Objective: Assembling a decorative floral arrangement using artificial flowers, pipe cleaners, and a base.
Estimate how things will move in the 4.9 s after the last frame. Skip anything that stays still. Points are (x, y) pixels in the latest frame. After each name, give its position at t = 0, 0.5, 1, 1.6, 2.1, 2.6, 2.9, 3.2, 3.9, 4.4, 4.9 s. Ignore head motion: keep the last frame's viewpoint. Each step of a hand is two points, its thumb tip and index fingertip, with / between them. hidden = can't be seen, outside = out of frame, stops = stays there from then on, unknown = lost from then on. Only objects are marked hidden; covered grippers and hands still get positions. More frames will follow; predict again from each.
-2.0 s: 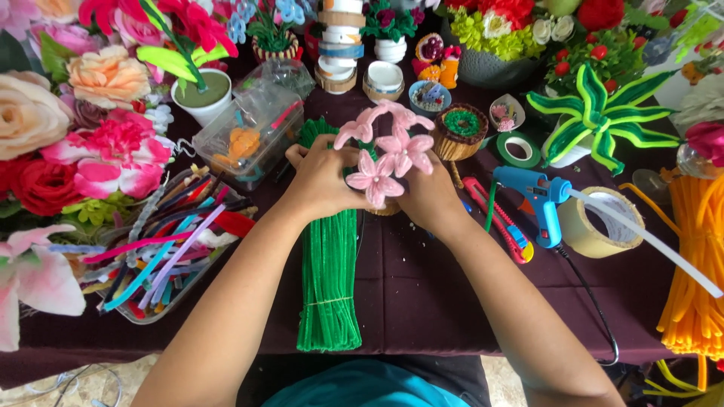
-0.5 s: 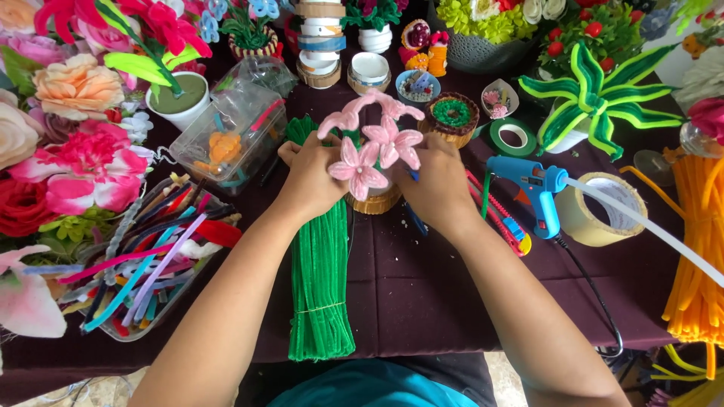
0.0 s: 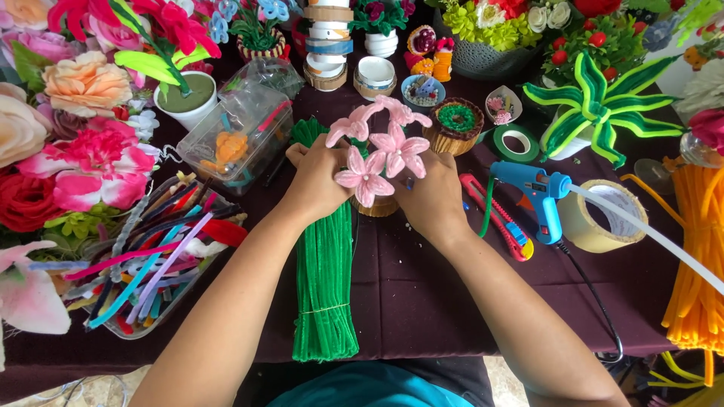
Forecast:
pink pipe-cleaner flowers in a small brown pot: (378, 162) (377, 161) (381, 160) (381, 160) (379, 152) (386, 163) (380, 166) (383, 164) (389, 162) stops
left hand: (357, 179)/(351, 182) (355, 177)/(351, 180) (355, 183)/(361, 164) (367, 224)/(348, 154) (341, 221)/(338, 164) (359, 191)/(359, 159) (373, 189)/(368, 170) (377, 180)/(358, 181) (375, 178)/(365, 174) (376, 177)/(368, 167) (384, 177)/(372, 182)
right hand: (387, 183)/(403, 176) (384, 181)/(399, 170) (423, 163)/(415, 151) (418, 203)/(429, 172) (361, 217)/(388, 169) (390, 217)/(380, 172) (392, 205)/(382, 172) (385, 182)/(384, 170) (395, 174)/(403, 162) (390, 158)/(401, 157) (392, 164)/(394, 165)

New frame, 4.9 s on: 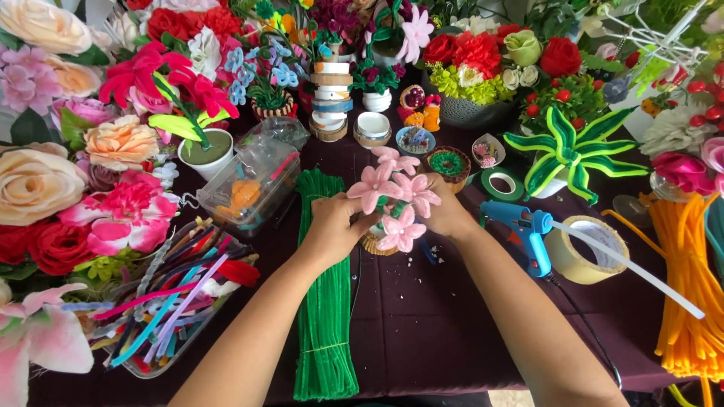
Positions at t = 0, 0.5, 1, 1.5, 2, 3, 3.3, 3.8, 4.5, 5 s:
pink pipe-cleaner flowers in a small brown pot: (390, 203) (388, 203) (388, 202) (389, 206) (389, 205) (387, 203) (385, 201) (408, 185) (383, 209) (378, 209)
left hand: (383, 217)/(372, 222) (383, 216)/(368, 226) (386, 216)/(373, 218) (377, 221)/(371, 219) (382, 217)/(372, 216) (377, 223)/(374, 212) (369, 227)/(360, 205) (356, 209)/(358, 182) (380, 226)/(376, 205) (386, 225)/(368, 177)
right hand: (389, 205)/(391, 206) (394, 206)/(401, 207) (392, 203)/(390, 196) (383, 212)/(387, 206) (384, 214)/(389, 207) (408, 208)/(401, 190) (356, 260)/(383, 192) (383, 245)/(375, 194) (403, 252)/(388, 203) (393, 239)/(414, 228)

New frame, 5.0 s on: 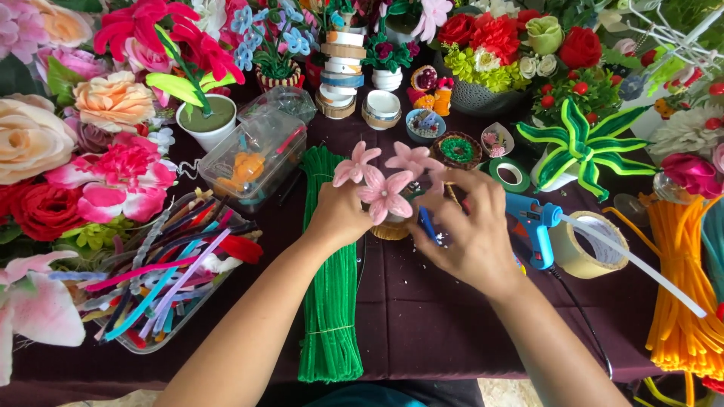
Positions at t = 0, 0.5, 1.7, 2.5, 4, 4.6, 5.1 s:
pink pipe-cleaner flowers in a small brown pot: (389, 192) (391, 192) (395, 194) (396, 194) (395, 199) (403, 197) (451, 162)
bundle of green pipe cleaners: (331, 266) (331, 266) (331, 266) (331, 266) (331, 266) (327, 265) (298, 256)
left hand: (398, 209)/(381, 158) (392, 209)/(386, 184) (382, 203)/(382, 200) (396, 207)/(380, 200) (376, 214)/(373, 196) (356, 267)/(347, 234) (320, 258)/(323, 233)
right hand: (405, 224)/(429, 213) (410, 205)/(418, 192) (420, 202)/(419, 207) (409, 205)/(416, 210) (465, 228)/(457, 226) (357, 214)/(386, 172) (406, 208)/(418, 163)

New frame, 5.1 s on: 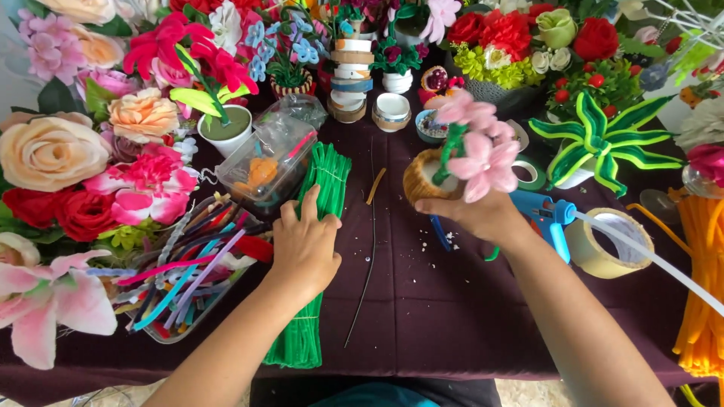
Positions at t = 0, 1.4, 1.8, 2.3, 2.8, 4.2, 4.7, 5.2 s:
pink pipe-cleaner flowers in a small brown pot: (456, 161) (410, 191) (410, 191) (407, 189) (405, 183) (389, 189) (388, 185) (396, 192)
left hand: (329, 257)/(333, 232) (334, 296)/(341, 301) (364, 315)/(355, 296) (416, 242)/(388, 177) (407, 236)/(394, 190) (386, 235)/(382, 189) (392, 241)/(381, 194) (409, 236)/(392, 197)
right hand: (410, 207)/(422, 163) (388, 294)/(398, 254) (421, 267)/(421, 259) (457, 219)/(461, 213) (461, 207)/(456, 212) (429, 237)/(417, 206) (435, 245)/(428, 205) (411, 225)/(420, 204)

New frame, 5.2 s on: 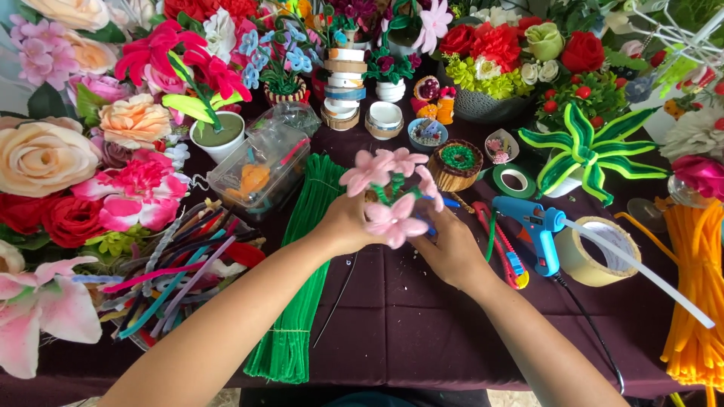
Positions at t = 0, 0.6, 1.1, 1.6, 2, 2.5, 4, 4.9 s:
left hand: (403, 244)/(386, 204) (370, 268)/(356, 209) (380, 289)/(382, 219) (387, 286)/(386, 214) (373, 298)/(369, 237) (354, 265)/(358, 259) (280, 318)/(235, 258) (296, 330)/(286, 288)
right hand: (404, 232)/(413, 211) (413, 247)/(428, 216) (382, 244)/(416, 204) (376, 242)/(389, 197) (434, 241)/(441, 238) (409, 260)/(390, 265) (301, 289)/(279, 280) (290, 286)/(292, 279)

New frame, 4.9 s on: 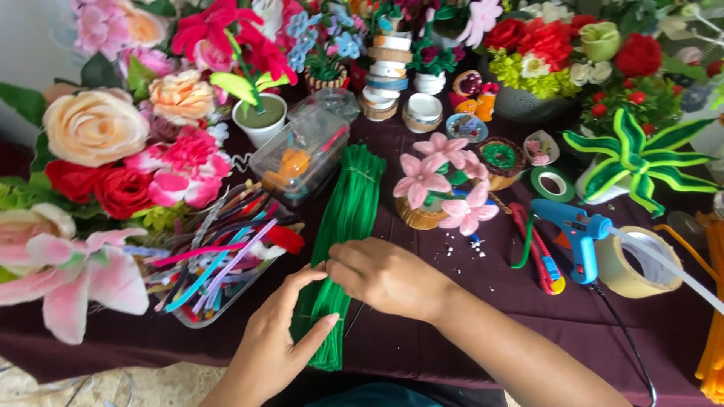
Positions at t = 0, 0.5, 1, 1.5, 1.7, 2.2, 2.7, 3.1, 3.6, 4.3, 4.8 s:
bundle of green pipe cleaners: (339, 251) (339, 251) (339, 251) (339, 251) (339, 251) (329, 225) stops
single green pipe cleaner: hidden hidden hidden (343, 222) (456, 117) (706, 100) (416, 280) (335, 246) (362, 209) stops
stack of small white pots with brown and blue bands: (386, 77) (386, 77) (386, 77) (386, 77) (386, 77) (386, 77) (386, 77) (386, 77) (386, 77) (398, 61) (394, 72)
left hand: (334, 317)/(325, 275) (332, 327)/(333, 291) (321, 346)/(320, 281) (337, 335)/(340, 290) (354, 354)/(339, 284) (325, 307)/(316, 258) (376, 243)/(374, 190) (321, 215)/(323, 212) (362, 223)/(333, 182) (374, 260)/(373, 233) (376, 259)/(371, 234)
right hand: (331, 273)/(333, 266) (336, 267)/(331, 264) (349, 264)/(341, 262) (369, 214)/(362, 196) (426, 124)/(399, 134) outside (464, 346)/(429, 319) (454, 263)/(434, 257) (371, 99)/(356, 110) (364, 81)/(351, 91) (406, 47)/(406, 48)

